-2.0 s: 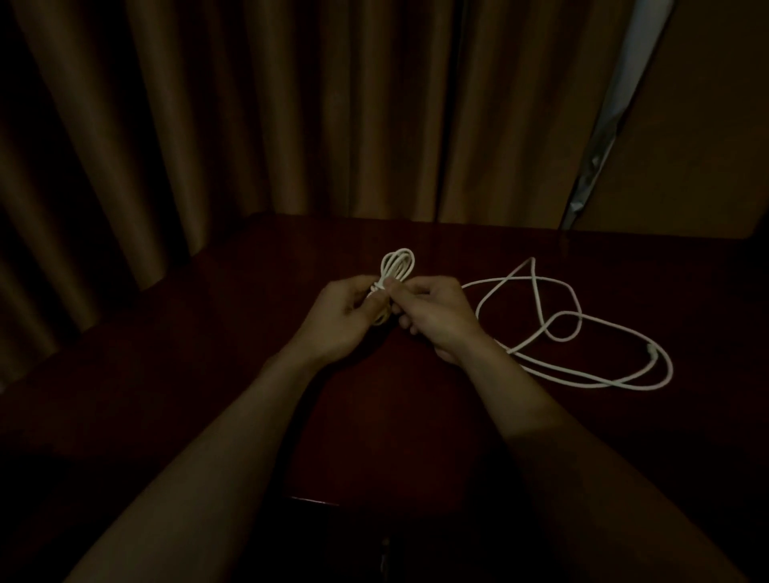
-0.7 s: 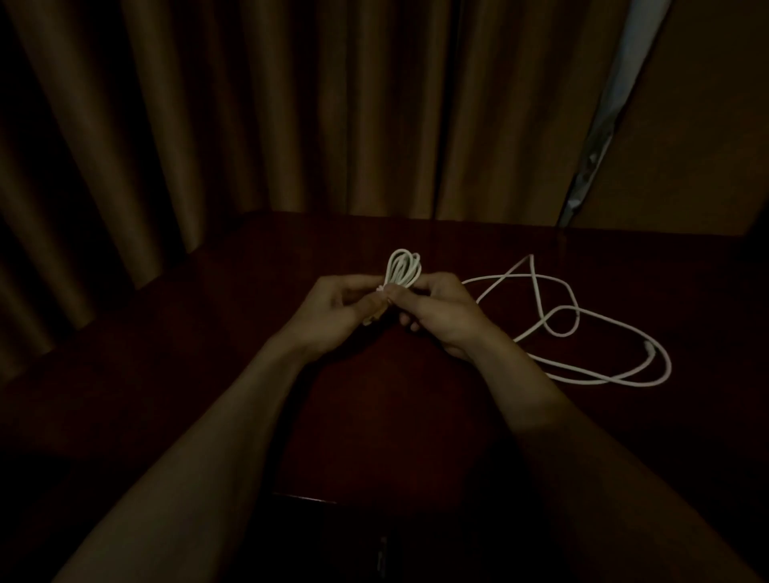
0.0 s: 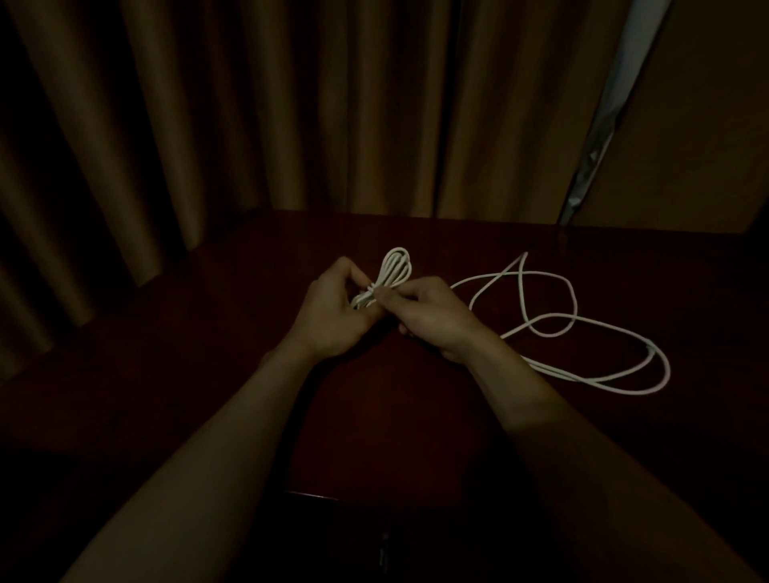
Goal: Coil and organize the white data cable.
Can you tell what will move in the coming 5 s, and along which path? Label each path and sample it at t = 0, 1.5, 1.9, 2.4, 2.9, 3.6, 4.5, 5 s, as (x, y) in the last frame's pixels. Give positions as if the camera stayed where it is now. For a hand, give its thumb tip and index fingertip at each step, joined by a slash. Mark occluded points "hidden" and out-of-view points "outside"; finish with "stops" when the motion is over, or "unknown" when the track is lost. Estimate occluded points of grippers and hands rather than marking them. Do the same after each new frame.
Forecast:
left hand: (388, 299)/(367, 288) (374, 288)/(376, 273) (382, 293)/(391, 272) (379, 288)/(381, 271) (391, 301)/(378, 268) (375, 283)/(385, 274) (388, 302)/(373, 290) (390, 297)/(405, 282)
right hand: (379, 285)/(376, 314) (382, 287)/(379, 291) (389, 292)/(383, 299) (381, 285)/(385, 314) (371, 280)/(375, 305) (383, 285)/(392, 309) (373, 286)/(373, 302) (387, 288)/(386, 299)

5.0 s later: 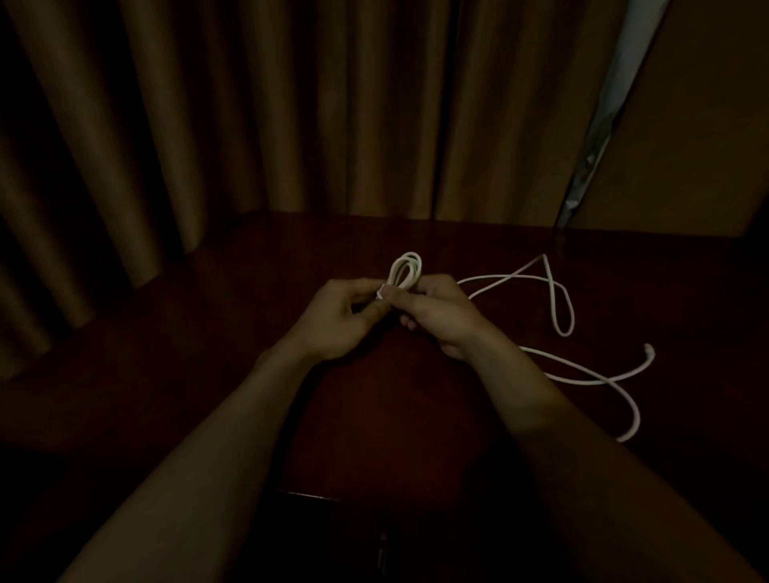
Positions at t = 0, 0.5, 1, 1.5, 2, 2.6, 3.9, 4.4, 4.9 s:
white data cable: (395, 276) (391, 279) (390, 276) (384, 273) (391, 267) (380, 270) stops
left hand: (388, 298)/(403, 284) (382, 307)/(377, 293) (383, 299)/(394, 302) (377, 297)/(380, 283) (385, 296)/(400, 268) (378, 298)/(376, 280) (387, 291)/(390, 283) (380, 288)/(382, 280) (381, 311)/(366, 292)
right hand: (385, 290)/(384, 300) (370, 284)/(401, 321) (379, 282)/(389, 311) (367, 279)/(390, 308) (382, 272)/(387, 294) (367, 272)/(387, 315) (384, 280)/(387, 292) (387, 286)/(377, 302) (363, 287)/(373, 304)

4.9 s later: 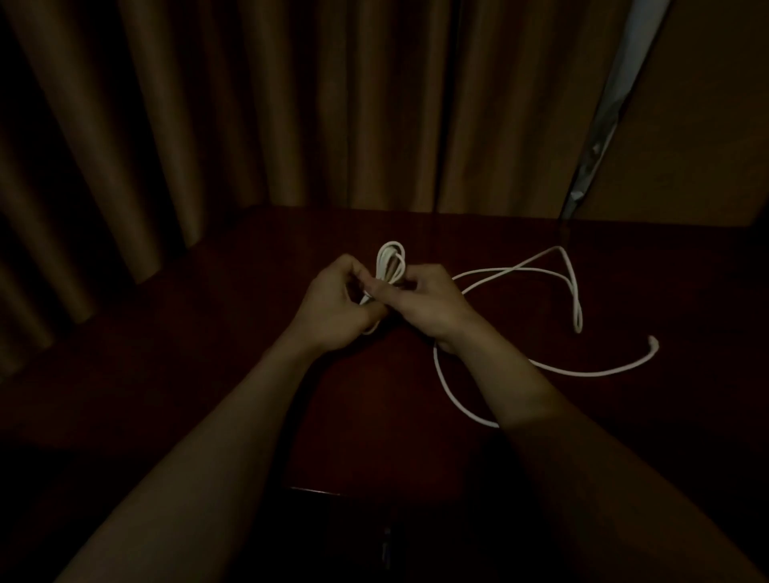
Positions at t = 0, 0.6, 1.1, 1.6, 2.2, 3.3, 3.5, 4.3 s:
left hand: (384, 304)/(368, 285) (382, 280)/(400, 272) (378, 282)/(377, 269) (383, 278)/(382, 262) (379, 280)/(397, 265) (386, 285)/(403, 265) (387, 286)/(385, 264) (387, 288)/(394, 261)
right hand: (366, 280)/(376, 297) (387, 284)/(383, 282) (387, 278)/(384, 300) (380, 263)/(395, 304) (387, 274)/(383, 288) (385, 272)/(385, 280) (381, 274)/(383, 289) (385, 273)/(380, 285)

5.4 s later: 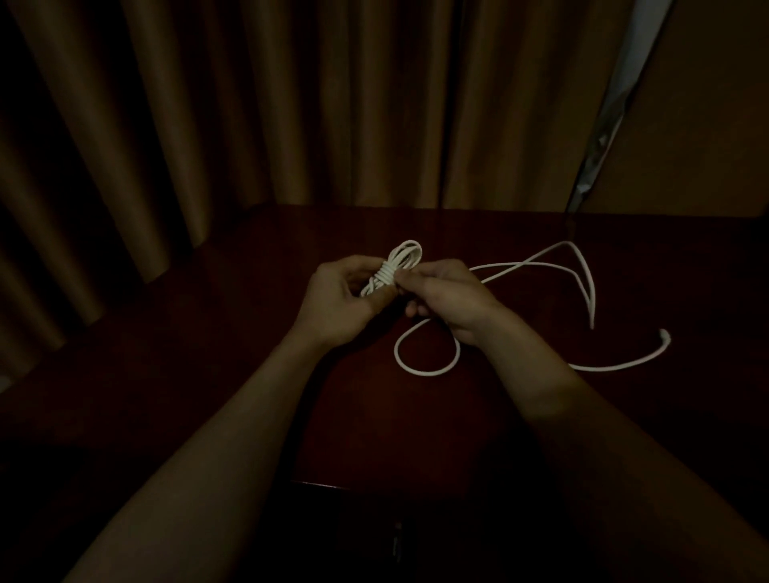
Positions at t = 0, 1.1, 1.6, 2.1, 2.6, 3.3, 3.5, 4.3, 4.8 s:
white data cable: (388, 270) (374, 279) (385, 271) (378, 276) stops
left hand: (393, 286)/(391, 264) (399, 285)/(389, 265) (388, 279)/(406, 277) (394, 286)/(390, 263) (402, 291)/(395, 261) (398, 290)/(385, 267) (399, 291)/(388, 266) (397, 292)/(388, 264) (392, 280)/(395, 259)
right hand: (398, 272)/(394, 290) (378, 267)/(407, 292) (391, 267)/(413, 286) (386, 261)/(378, 277) (385, 269)/(379, 269) (388, 258)/(388, 279) (388, 258)/(386, 278) (387, 265)/(382, 275) (388, 266)/(384, 276)

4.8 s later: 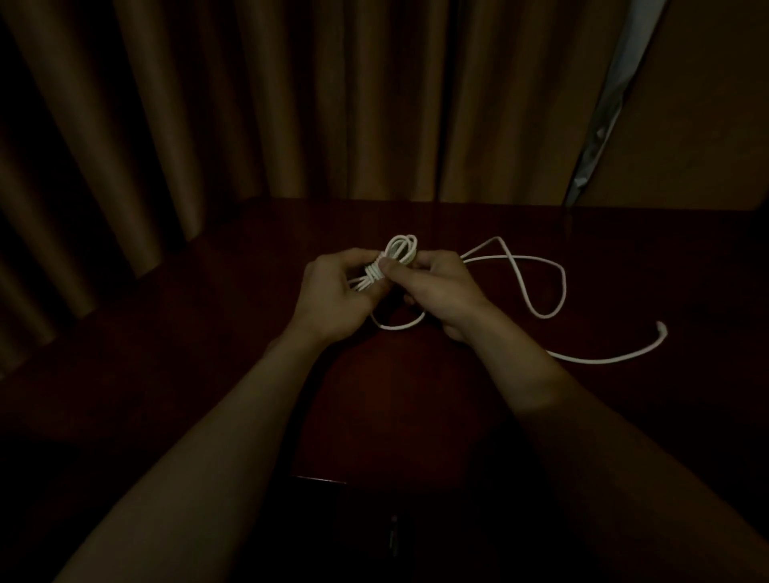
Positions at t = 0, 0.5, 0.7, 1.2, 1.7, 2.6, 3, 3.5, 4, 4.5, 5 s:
left hand: (389, 273)/(392, 251) (395, 284)/(398, 261) (390, 273)/(402, 258) (394, 291)/(380, 259) (385, 273)/(390, 247) (386, 271)/(398, 268) (394, 282)/(377, 267) (389, 271)/(402, 254) (386, 280)/(372, 261) (386, 272)/(393, 249) (388, 270)/(365, 259)

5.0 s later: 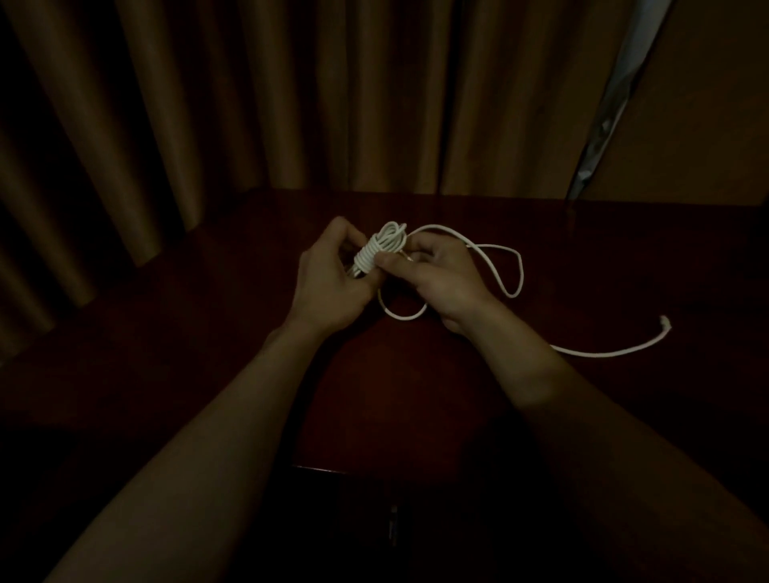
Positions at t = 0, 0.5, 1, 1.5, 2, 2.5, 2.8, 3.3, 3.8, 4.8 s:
white data cable: (370, 252) (377, 251) (375, 256) (379, 250) (379, 266) (375, 256) (369, 261) (374, 253) stops
left hand: (389, 261)/(366, 250) (387, 259)/(393, 226) (398, 265)/(384, 227) (389, 256)/(392, 227) (403, 275)/(396, 238) (392, 258)/(389, 232) (392, 263)/(377, 247) (390, 257)/(393, 231) (395, 262)/(393, 240) (396, 265)/(384, 247)
right hand: (381, 257)/(383, 254) (385, 262)/(385, 247) (378, 244)/(404, 273) (386, 248)/(389, 257) (386, 253)/(381, 255) (387, 249)/(396, 268) (379, 253)/(377, 260) (384, 248)/(386, 257) (389, 237)/(391, 265) (385, 243)/(379, 244)

